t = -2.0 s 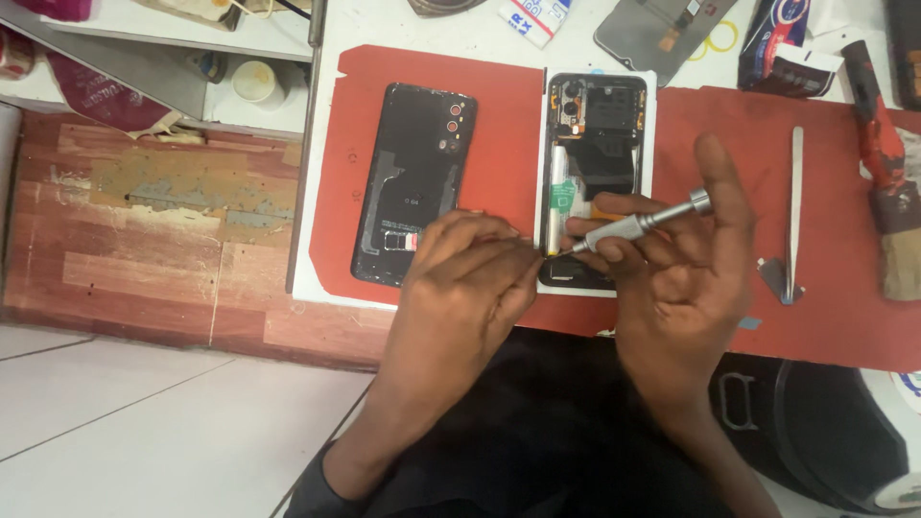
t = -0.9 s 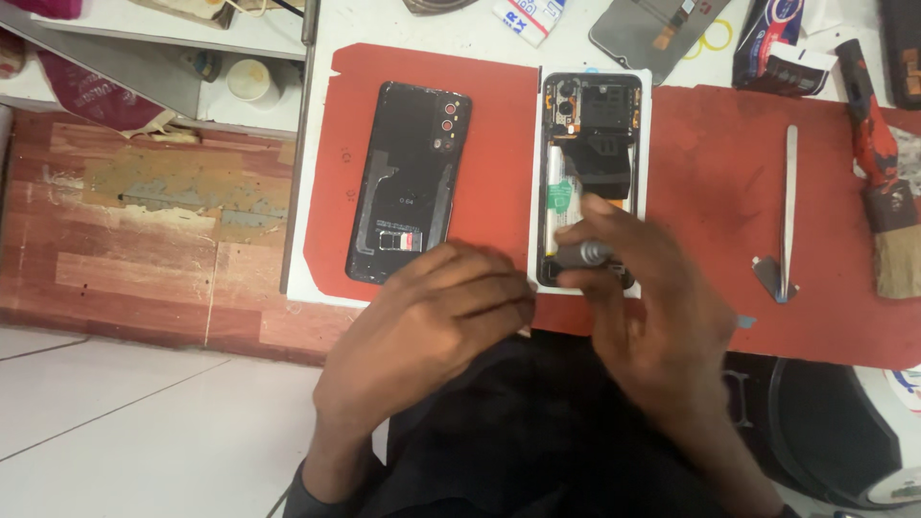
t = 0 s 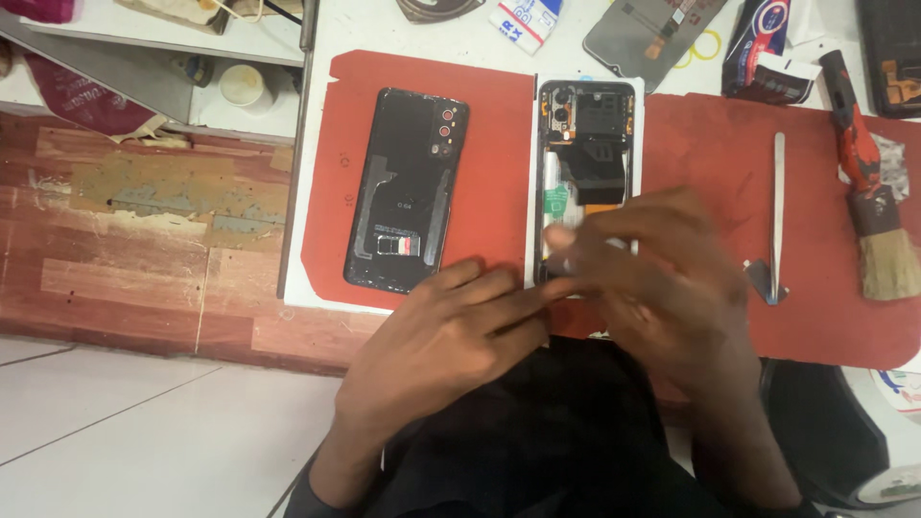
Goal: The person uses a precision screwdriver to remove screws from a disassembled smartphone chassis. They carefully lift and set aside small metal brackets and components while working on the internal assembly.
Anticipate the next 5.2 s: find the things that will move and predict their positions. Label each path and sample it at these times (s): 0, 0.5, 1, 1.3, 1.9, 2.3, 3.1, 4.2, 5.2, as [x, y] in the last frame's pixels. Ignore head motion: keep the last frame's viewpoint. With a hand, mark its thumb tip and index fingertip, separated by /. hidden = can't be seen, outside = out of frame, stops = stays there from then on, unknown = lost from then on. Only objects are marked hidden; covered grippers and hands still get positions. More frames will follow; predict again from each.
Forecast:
silver precision screwdriver: hidden hidden [568, 260] [581, 254] [644, 235] [634, 234] [631, 242] [652, 241] [626, 253]
left hand: [522, 343]/[534, 323] [537, 334]/[539, 315] [490, 233]/[507, 218] [485, 237]/[507, 219] [490, 246]/[520, 236] [491, 249]/[520, 243] [503, 250]/[521, 250] [480, 239]/[505, 223] [497, 236]/[511, 227]
right hand: [598, 261]/[548, 242] [593, 262]/[554, 242] [591, 258]/[568, 232] [595, 248]/[607, 183] [609, 240]/[761, 166] [603, 239]/[732, 172] [591, 251]/[714, 189] [621, 246]/[751, 166] [607, 261]/[686, 192]

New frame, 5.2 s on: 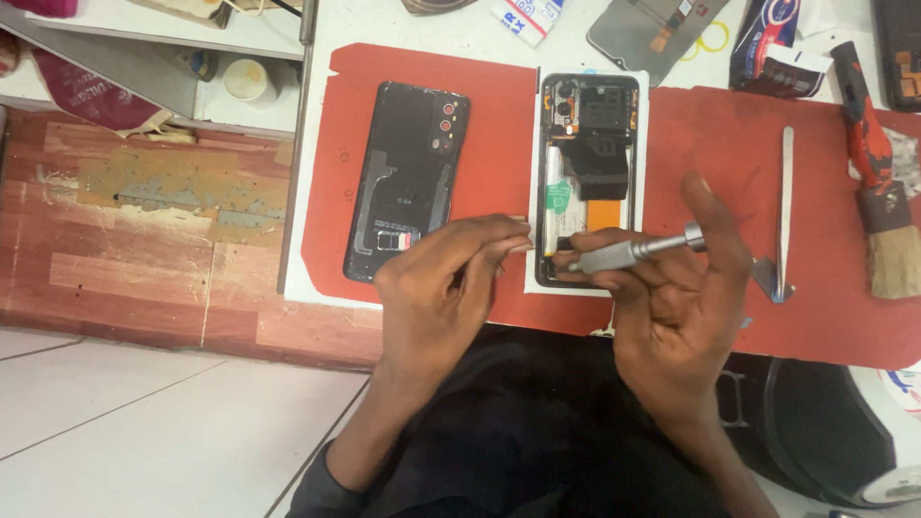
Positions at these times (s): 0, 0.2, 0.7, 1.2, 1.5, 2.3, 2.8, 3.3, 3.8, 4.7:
left hand: [502, 235]/[516, 225] [505, 237]/[518, 227] [507, 236]/[521, 226] [503, 236]/[521, 226] [494, 232]/[516, 220] [490, 246]/[523, 228] [518, 248]/[549, 217] [517, 256]/[554, 196] [518, 245]/[540, 232] [528, 251]/[532, 250]
right hand: [614, 261]/[694, 191] [612, 262]/[672, 203] [604, 286]/[553, 273] [595, 281]/[557, 265] [598, 290]/[547, 265] [592, 285]/[546, 273] [560, 290]/[539, 272] [591, 293]/[544, 281] [584, 292]/[528, 277] [610, 252]/[724, 185]

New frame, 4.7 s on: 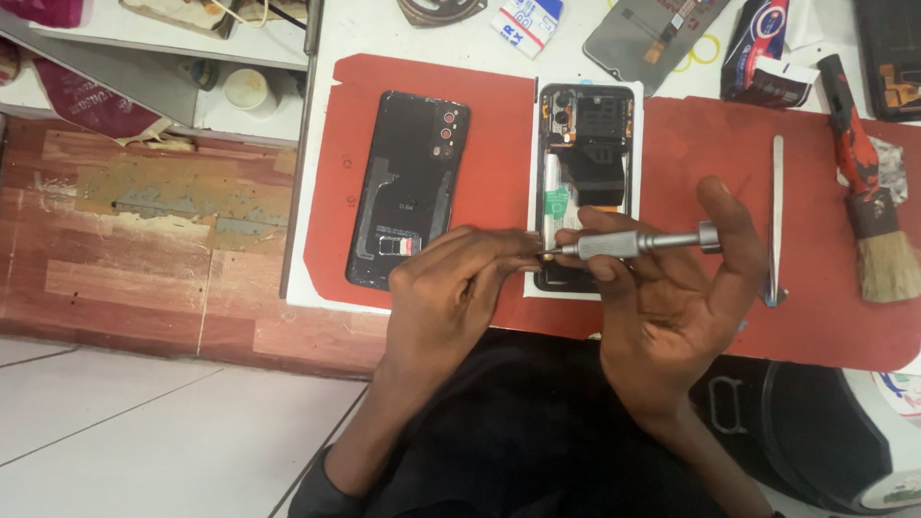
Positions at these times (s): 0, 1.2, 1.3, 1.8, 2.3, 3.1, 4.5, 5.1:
silver precision screwdriver: [633, 243] [730, 270] [729, 268] [729, 275] [726, 280] [679, 286] hidden [693, 282]
left hand: [522, 252]/[526, 251] [542, 278]/[549, 266] [548, 282]/[558, 268] [549, 275]/[559, 265] [554, 280]/[564, 263] [559, 292]/[561, 274] [578, 303]/[582, 285] [573, 287]/[580, 272]
right hand: [602, 253]/[712, 187] [702, 273]/[845, 215] [704, 272]/[839, 216] [705, 278]/[829, 223] [702, 279]/[818, 232] [692, 294]/[705, 255] [664, 294]/[660, 272] [655, 293]/[780, 243]

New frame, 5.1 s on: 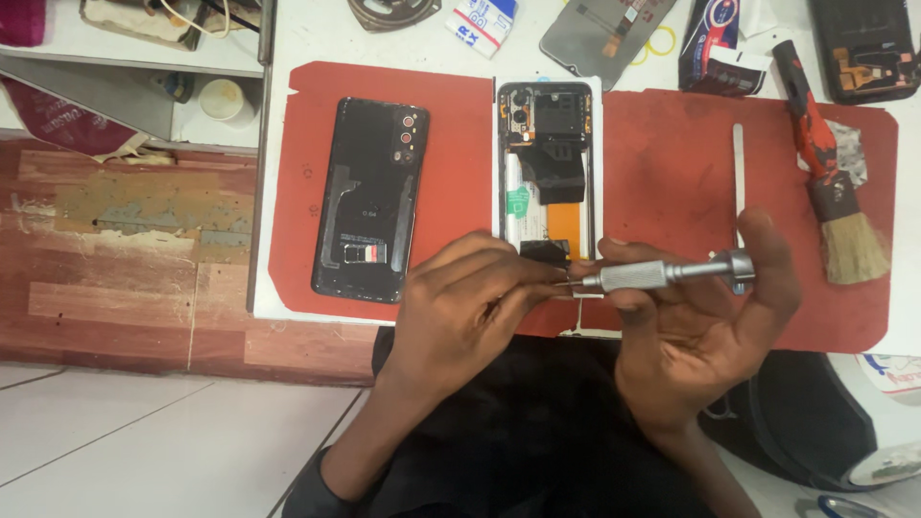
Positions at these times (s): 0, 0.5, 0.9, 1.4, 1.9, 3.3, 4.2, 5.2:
silver precision screwdriver: [659, 273] [654, 281] [691, 278] [655, 274] [629, 295] hidden [666, 234] [399, 165]
left hand: [545, 285]/[550, 269] [547, 284]/[550, 271] [560, 308]/[558, 233] [559, 304]/[559, 235] [556, 304]/[556, 239] [350, 242]/[345, 240] [282, 179]/[283, 171] [291, 197]/[290, 181]
right hand: [623, 286]/[739, 231] [618, 286]/[739, 243] [655, 276]/[793, 248] [624, 278]/[721, 225] [634, 298]/[667, 260] [633, 279]/[601, 272] [615, 251]/[697, 162] [397, 185]/[416, 116]

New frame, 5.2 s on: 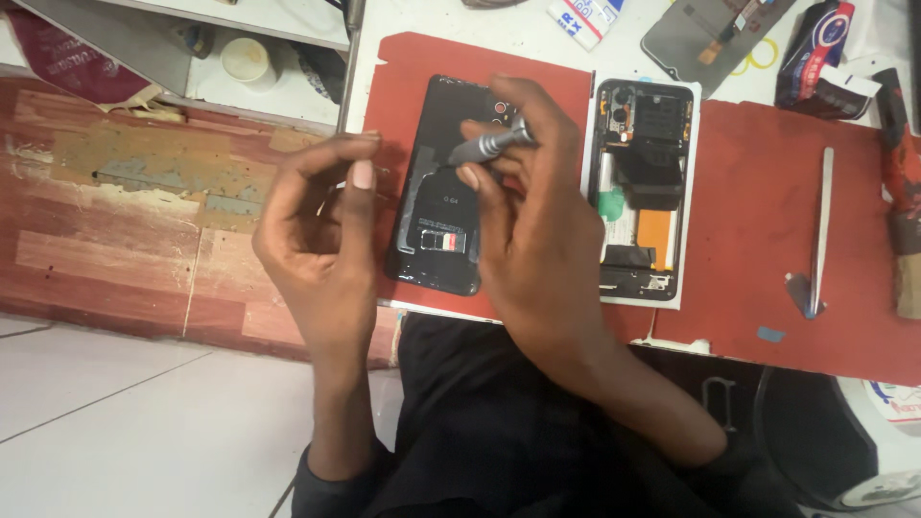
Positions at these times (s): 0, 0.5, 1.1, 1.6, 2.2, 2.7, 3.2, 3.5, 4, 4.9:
silver precision screwdriver: [486, 147] [569, 165] [626, 167] [700, 176] [789, 217] [717, 253] [695, 248] [695, 248] [733, 255] [767, 241]
left hand: [369, 166]/[369, 150] [482, 207]/[462, 171] [482, 204]/[489, 175] [526, 207]/[532, 180] [564, 223]/[574, 200] [616, 220]/[623, 192] [592, 225]/[601, 206] [580, 249]/[608, 232] [638, 262]/[649, 223] [599, 221]/[611, 191]
right hand: [478, 168]/[517, 98] [538, 183]/[624, 105] [597, 190]/[708, 92] [673, 187]/[812, 89] [768, 225]/[903, 117] [619, 246]/[633, 218] [605, 250]/[624, 226] [626, 250]/[631, 227] [650, 243]/[669, 233] [705, 250]/[691, 252]

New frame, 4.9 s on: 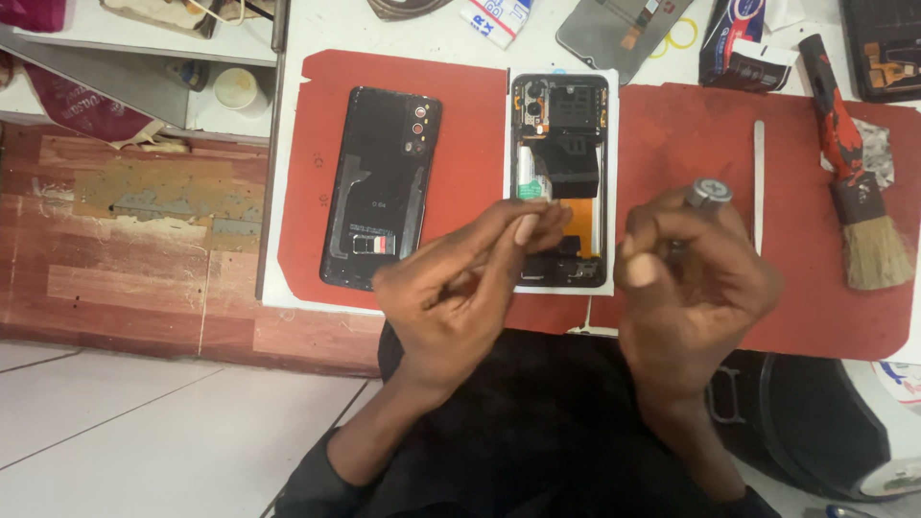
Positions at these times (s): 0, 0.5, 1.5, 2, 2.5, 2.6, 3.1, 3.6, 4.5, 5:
silver precision screwdriver: [695, 223] [729, 240] [648, 238] [654, 239] [675, 228] [681, 228] [677, 233] [676, 214] [685, 205] [684, 195]
left hand: [523, 221]/[534, 189] [527, 245]/[555, 239] [531, 247]/[545, 224] [507, 248]/[544, 233] [550, 257]/[565, 232] [557, 262]/[569, 229] [583, 261]/[578, 223] [570, 217]/[571, 199] [553, 198]/[553, 171] [468, 193]/[486, 115]
right hand: [634, 238]/[628, 241] [622, 242]/[647, 233] [568, 261]/[575, 257] [563, 271]/[574, 257] [584, 254]/[589, 235] [590, 247]/[597, 234] [591, 242]/[594, 243] [595, 226]/[592, 222] [576, 191]/[595, 179] [598, 200]/[613, 181]

